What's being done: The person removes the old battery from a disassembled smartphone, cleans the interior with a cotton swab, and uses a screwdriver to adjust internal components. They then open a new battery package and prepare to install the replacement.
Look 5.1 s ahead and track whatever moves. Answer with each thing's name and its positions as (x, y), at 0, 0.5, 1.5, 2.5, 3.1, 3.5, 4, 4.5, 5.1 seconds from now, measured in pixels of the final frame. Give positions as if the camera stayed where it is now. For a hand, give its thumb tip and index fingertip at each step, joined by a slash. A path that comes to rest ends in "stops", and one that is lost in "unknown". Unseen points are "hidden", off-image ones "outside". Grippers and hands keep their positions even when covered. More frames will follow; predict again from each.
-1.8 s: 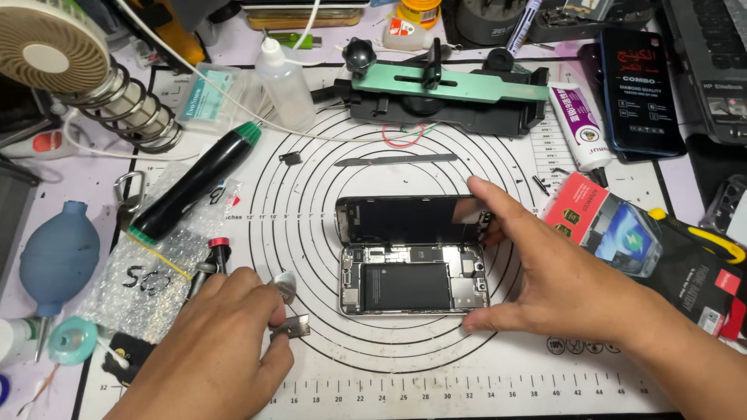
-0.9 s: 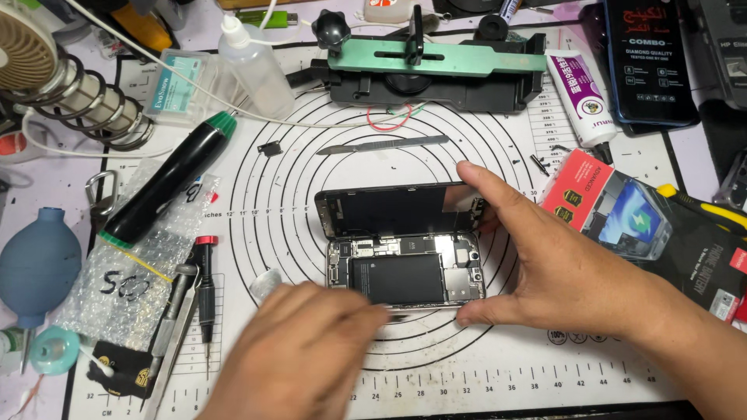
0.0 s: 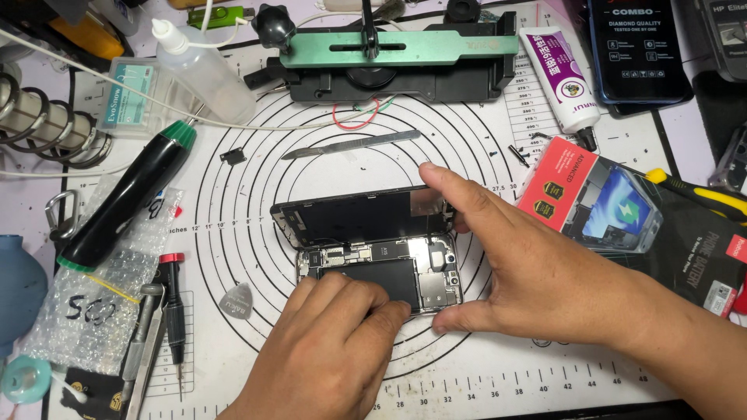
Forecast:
left hand: (387, 342)/(401, 309) (386, 360)/(394, 318) (396, 356)/(397, 329) (403, 359)/(404, 336) (410, 361)/(405, 346) (412, 360)/(402, 348) (409, 358)/(401, 341) (410, 357)/(400, 342) (408, 352)/(398, 337)
right hand: (436, 328)/(427, 166) (434, 336)/(424, 168) (440, 336)/(431, 178) (444, 335)/(435, 179) (447, 338)/(438, 180) (447, 336)/(439, 177) stops

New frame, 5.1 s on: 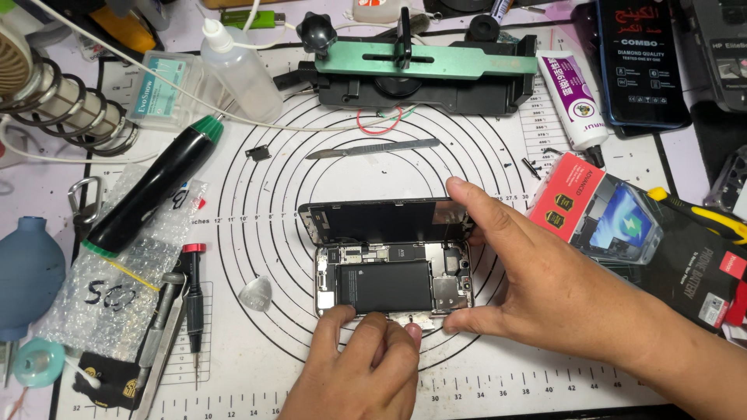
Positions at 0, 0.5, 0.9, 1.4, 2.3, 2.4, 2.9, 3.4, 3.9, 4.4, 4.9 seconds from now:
opened smartphone: (391, 253) (391, 251) (392, 251) (375, 246) (356, 243) (361, 240) (372, 238) (425, 228) (437, 217) (435, 210) (431, 219)
old black phone battery: (383, 286) (383, 286) (381, 284) (363, 289) (340, 295) (338, 296) (361, 279) (411, 268) (429, 257) stops
metal razor blade: (420, 322) (423, 317) (380, 329) (327, 343) (302, 354) stops
clear squeeze bottle: (243, 76) (243, 76) (243, 76) (243, 76) (243, 76) (243, 76) (243, 76) (243, 76) (243, 76) (243, 76) (153, 96)
left hand: (413, 350)/(403, 336) (409, 351)/(408, 322) (406, 357)/(405, 316) (325, 355)/(326, 343) (291, 218)/(281, 149) (307, 212)/(312, 170) (310, 233)/(323, 208) (364, 223)/(382, 202) (347, 235)/(358, 181) (253, 110)/(192, 40) (196, 145)/(126, 4)
right hand: (452, 334)/(453, 183) (457, 326)/(455, 176) (458, 333)/(451, 172) (445, 326)/(410, 143) (439, 313)/(379, 136) (440, 315)/(382, 140) (429, 313)/(424, 164) (480, 303)/(469, 141) (489, 291)/(485, 146) (487, 287)/(484, 143) (484, 297)/(478, 152)

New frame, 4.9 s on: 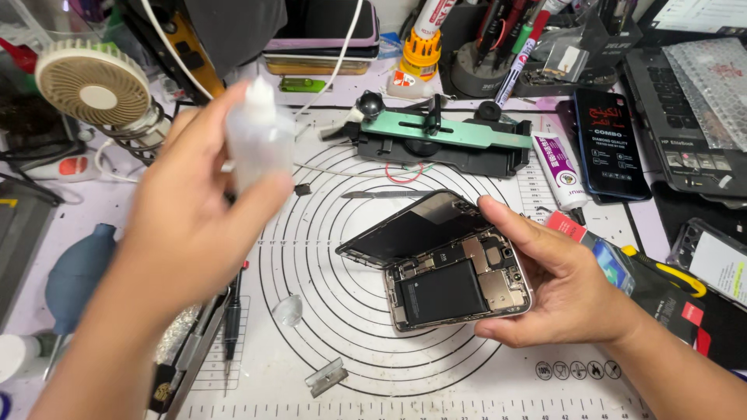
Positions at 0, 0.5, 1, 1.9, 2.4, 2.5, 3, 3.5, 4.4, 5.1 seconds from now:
opened smartphone: (444, 259) (447, 256) (452, 249) (496, 249) (495, 249) (488, 248) (444, 253) (439, 252) (446, 255) (437, 265)
old black phone battery: (442, 293) (452, 289) (462, 291) hidden hidden hidden (440, 289) (434, 288) (437, 291) (429, 301)
clear squeeze bottle: (261, 142) (404, 296) (404, 273) (399, 218) (394, 221) (375, 225) (368, 305) (217, 324) (243, 208) (246, 215)
left hand: (289, 180)/(258, 83) (386, 347)/(403, 271) (423, 331)/(424, 274) (448, 323)/(434, 275) (447, 326)/(428, 277) (439, 325)/(421, 272) (350, 351)/(359, 284) (252, 346)/(215, 276) (265, 233)/(209, 172) (280, 325)/(263, 315)
right hand: (488, 330)/(484, 208) (488, 335)/(486, 206) (485, 335)/(483, 204) (489, 325)/(487, 200) (488, 325)/(487, 200) (488, 328)/(486, 199) (489, 333)/(489, 200) (485, 332)/(488, 201) (482, 328)/(510, 208) (474, 351)/(503, 224)

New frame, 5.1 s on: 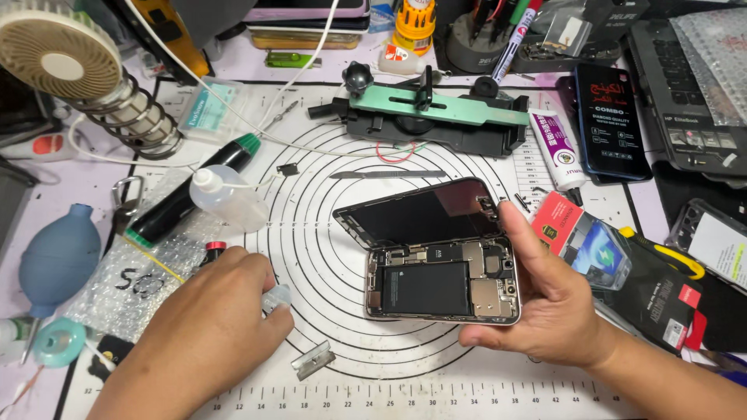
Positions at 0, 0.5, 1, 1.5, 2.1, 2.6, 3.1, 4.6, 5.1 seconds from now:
opened smartphone: (435, 251) (435, 260) (433, 262) (434, 264) (434, 263) (433, 264) (432, 264) (420, 247) (429, 248)
old black phone battery: (426, 288) (424, 293) (423, 297) (421, 298) (423, 297) (422, 299) (420, 299) (410, 288) (421, 286)
triangular metal pry pick: (277, 297) (348, 314) (450, 338) (448, 339) (448, 341) (448, 342) (445, 342) (425, 345) hidden
red-capped black screwdriver: (214, 253) (266, 288) (295, 288) (333, 296) stops
left hand: (276, 312)/(259, 302) (428, 356)/(445, 322) (446, 364)/(442, 342) (454, 354)/(439, 351) (446, 347)/(433, 365) (454, 349)/(437, 361) (456, 347)/(436, 358) (431, 361)/(421, 365) (378, 375)/(375, 333)
right hand: (472, 339)/(505, 208) (475, 358)/(510, 219) (479, 372)/(512, 225) (476, 368)/(509, 226) (476, 365)/(511, 226) (479, 372)/(511, 229) (474, 369)/(511, 226) (461, 340)/(481, 204) (475, 341)/(495, 204)

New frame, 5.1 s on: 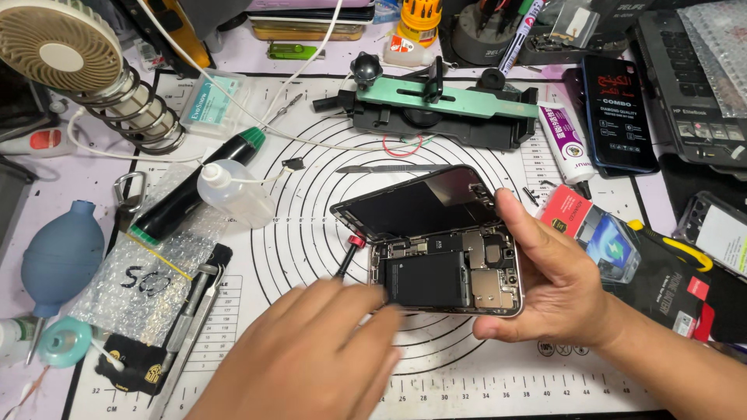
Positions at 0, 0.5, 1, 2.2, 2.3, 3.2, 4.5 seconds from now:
opened smartphone: (434, 241) (459, 237) (462, 240) (459, 237) (459, 237) (447, 243) (431, 251)
old black phone battery: (427, 280) hidden hidden hidden hidden (436, 293) (392, 284)
left hand: (385, 370)/(382, 328) (459, 330)/(481, 265) (454, 319)/(469, 276) (448, 326)/(471, 262) (445, 326)/(472, 258) (427, 322)/(461, 249) (388, 319)/(400, 250)
right hand: (482, 334)/(502, 196) (476, 342)/(502, 201) (476, 341)/(498, 203) (474, 332)/(498, 204) (473, 332)/(497, 202) (471, 335)/(495, 206) (460, 340)/(488, 210)

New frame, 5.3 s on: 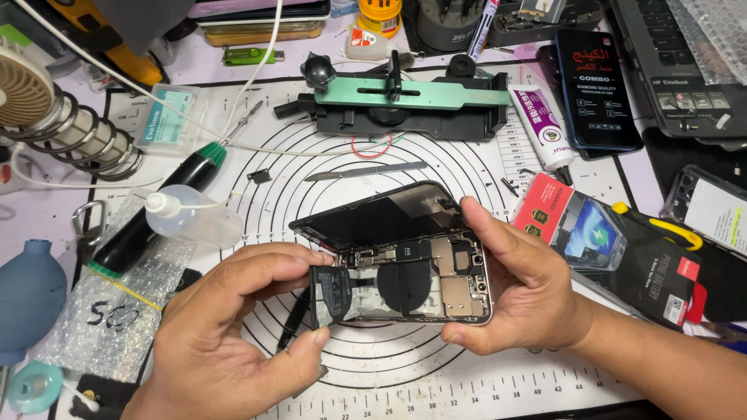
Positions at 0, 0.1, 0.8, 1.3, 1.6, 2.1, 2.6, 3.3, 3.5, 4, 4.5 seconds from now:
opened smartphone: (402, 252) (402, 252) (405, 254) (403, 257) (403, 257) (402, 261) (401, 255) (403, 253) (405, 257) (407, 259) (413, 264)
old black phone battery: (331, 294) (329, 294) (324, 288) (322, 284) (319, 279) (319, 282) (319, 304) (225, 362) (201, 358) (205, 325) (134, 366)
left hand: (322, 334)/(301, 264) (317, 334)/(296, 266) (318, 321)/(295, 253) (316, 309)/(292, 252) (307, 304)/(282, 246) (298, 291)/(269, 251) (302, 326)/(262, 284) (181, 386)/(150, 304) (223, 350)/(205, 307) (234, 312)/(205, 279) (347, 252)/(354, 232)
right hand: (453, 340)/(465, 206) (452, 338)/(467, 205) (455, 336)/(471, 205) (453, 336)/(472, 208) (451, 336)/(472, 208) (451, 343)/(470, 217) (447, 336)/(467, 206) (454, 332)/(469, 200) (456, 330)/(471, 203) (460, 328)/(473, 204) (461, 320)/(466, 187)

